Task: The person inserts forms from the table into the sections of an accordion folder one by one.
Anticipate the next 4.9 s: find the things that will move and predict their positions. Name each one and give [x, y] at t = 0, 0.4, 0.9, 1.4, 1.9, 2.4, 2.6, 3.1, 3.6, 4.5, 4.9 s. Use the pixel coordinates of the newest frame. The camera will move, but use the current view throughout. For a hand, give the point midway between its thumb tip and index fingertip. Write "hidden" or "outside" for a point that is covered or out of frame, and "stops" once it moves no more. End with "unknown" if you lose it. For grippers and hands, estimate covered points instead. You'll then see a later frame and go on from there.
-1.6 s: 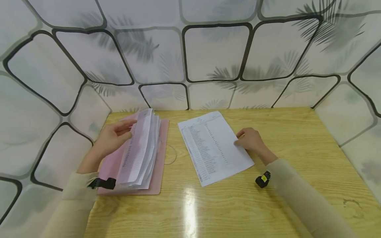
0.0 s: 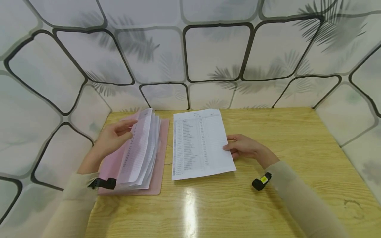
white printed form: [201, 143] [193, 141] [186, 141] [177, 141] [179, 141] [176, 137] [178, 136] [178, 130] [179, 132] [168, 140] [165, 145]
right hand: [220, 145] [214, 144] [207, 143] [199, 143] [200, 144] [198, 141] [199, 139] [200, 137] [199, 138] [188, 144] [184, 148]

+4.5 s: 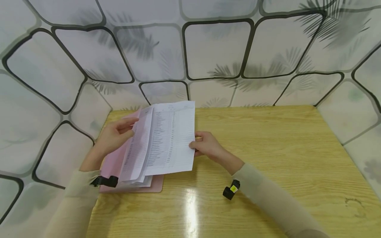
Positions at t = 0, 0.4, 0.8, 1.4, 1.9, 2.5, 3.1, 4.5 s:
white printed form: [168, 138] [165, 144] [163, 145] [157, 144] [154, 144] [155, 144] [152, 144] [149, 145]
right hand: [188, 142] [184, 147] [184, 148] [174, 148] [172, 145] [174, 144] [168, 146] [156, 149]

